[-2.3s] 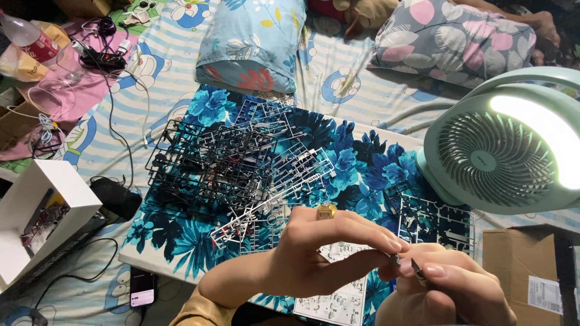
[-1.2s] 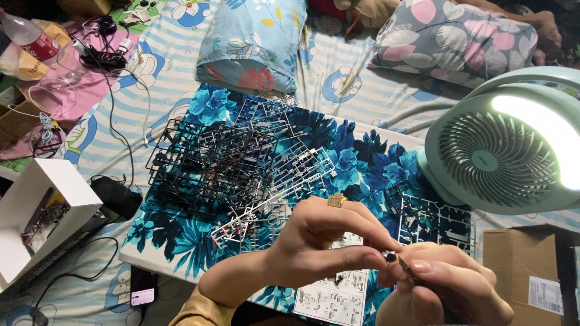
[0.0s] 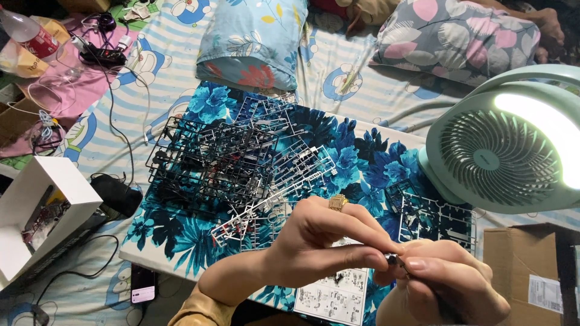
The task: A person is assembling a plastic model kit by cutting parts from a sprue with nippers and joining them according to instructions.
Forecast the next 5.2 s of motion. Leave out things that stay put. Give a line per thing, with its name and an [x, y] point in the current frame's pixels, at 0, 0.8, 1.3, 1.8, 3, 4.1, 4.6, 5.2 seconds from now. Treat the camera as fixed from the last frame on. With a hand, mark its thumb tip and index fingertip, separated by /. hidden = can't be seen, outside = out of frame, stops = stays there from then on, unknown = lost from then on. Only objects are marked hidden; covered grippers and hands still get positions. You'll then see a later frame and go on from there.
black-handled hobby knife: [428, 290] [430, 291] [428, 291] [430, 295] [423, 290] [416, 290] [413, 287] [433, 283]
small black and grey model part: [391, 259] [391, 254] [391, 255] [389, 256] [389, 257] [388, 250] [387, 247] [383, 249]
left hand: [381, 265]/[393, 248] [379, 261]/[393, 243] [379, 264]/[393, 247] [378, 262]/[389, 245] [386, 272]/[383, 244] [384, 261]/[380, 242] [382, 257]/[381, 238] [384, 265]/[383, 238]
right hand: [413, 282]/[414, 263] [421, 286]/[422, 267] [423, 285]/[423, 267] [416, 281]/[413, 266] [407, 282]/[427, 273] [395, 267]/[420, 266] [391, 258]/[412, 261] [435, 282]/[431, 261]

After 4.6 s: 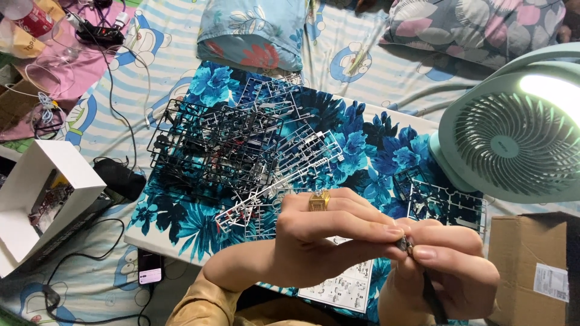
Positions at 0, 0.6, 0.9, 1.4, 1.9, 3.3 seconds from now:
black-handled hobby knife: [427, 284] [450, 282] [455, 290] [474, 290] [471, 286] [453, 278]
left hand: [395, 254]/[395, 234] [397, 262]/[399, 234] [394, 265]/[390, 234] [398, 271]/[393, 241] [402, 271]/[395, 243] [383, 247]/[394, 238]
right hand: [403, 253]/[427, 256] [454, 282]/[447, 257] [459, 281]/[467, 258] [467, 285]/[452, 267] [456, 266]/[455, 259] [419, 247]/[423, 233]

